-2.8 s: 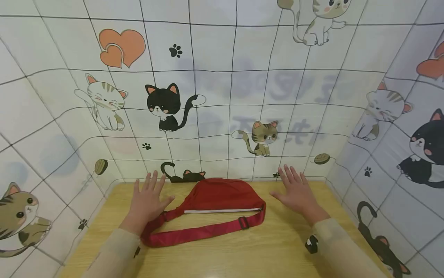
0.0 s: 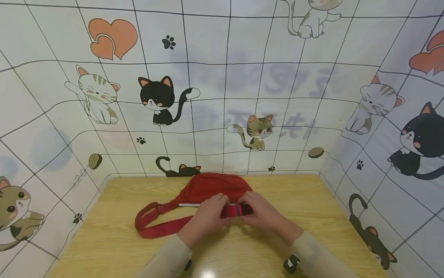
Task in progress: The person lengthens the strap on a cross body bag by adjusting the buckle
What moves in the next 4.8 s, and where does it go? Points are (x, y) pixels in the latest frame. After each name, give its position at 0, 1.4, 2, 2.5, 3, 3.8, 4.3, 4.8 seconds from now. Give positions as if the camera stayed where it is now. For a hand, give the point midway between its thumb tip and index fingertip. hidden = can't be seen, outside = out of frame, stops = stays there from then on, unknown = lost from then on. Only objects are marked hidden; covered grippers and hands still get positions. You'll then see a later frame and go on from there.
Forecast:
left hand: (232, 214) (236, 205) (231, 207) (228, 208) (235, 207) stops

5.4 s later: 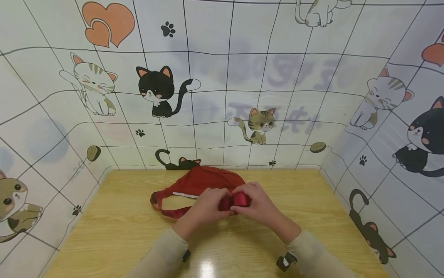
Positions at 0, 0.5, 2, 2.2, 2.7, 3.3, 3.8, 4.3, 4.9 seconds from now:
left hand: (234, 206) (231, 206) (228, 205) (227, 205) (222, 202) (222, 202) (223, 202) (223, 203) (218, 200)
right hand: (235, 203) (238, 199) (243, 206) (241, 207) (248, 203) (236, 202) (238, 200) (233, 200) (250, 198)

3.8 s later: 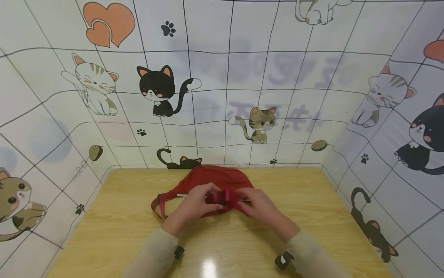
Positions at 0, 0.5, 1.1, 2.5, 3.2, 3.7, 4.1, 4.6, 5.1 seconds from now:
left hand: (224, 201) (224, 201) (219, 199) (224, 201) (214, 205) (220, 205) (216, 203) (219, 204) (215, 201)
right hand: (239, 199) (234, 199) (251, 196) (225, 201) (228, 203) stops

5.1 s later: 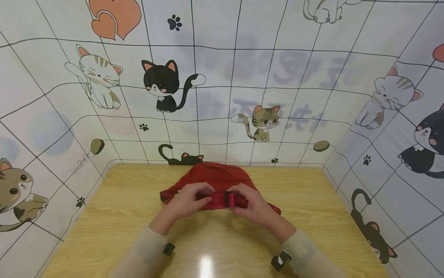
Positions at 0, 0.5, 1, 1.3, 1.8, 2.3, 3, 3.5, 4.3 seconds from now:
left hand: (216, 198) (223, 198) (219, 199) (218, 201) (223, 201) (226, 202) (224, 202) (218, 200) (218, 201)

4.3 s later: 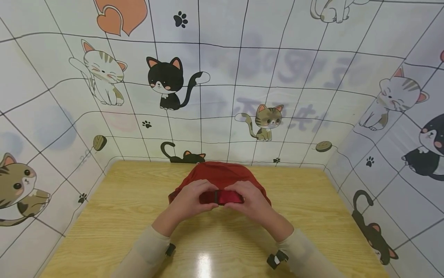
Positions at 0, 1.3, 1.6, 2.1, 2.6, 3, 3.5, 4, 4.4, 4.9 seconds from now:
left hand: (221, 199) (216, 199) (215, 198) (216, 199) (214, 199) (213, 199) stops
right hand: (227, 200) (228, 194) (232, 194) (225, 198) (232, 194) (240, 194) (256, 200) (256, 204) (262, 203) (250, 208)

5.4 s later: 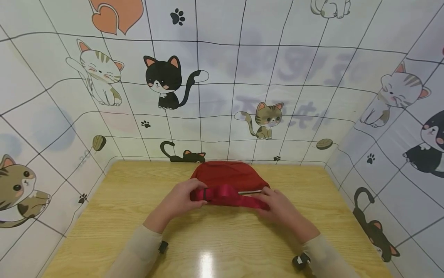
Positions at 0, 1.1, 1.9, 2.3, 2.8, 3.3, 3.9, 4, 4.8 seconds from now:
right hand: (256, 204) (242, 202) (262, 201) (251, 202) (238, 201) (243, 202) (252, 205) (254, 206) (237, 203)

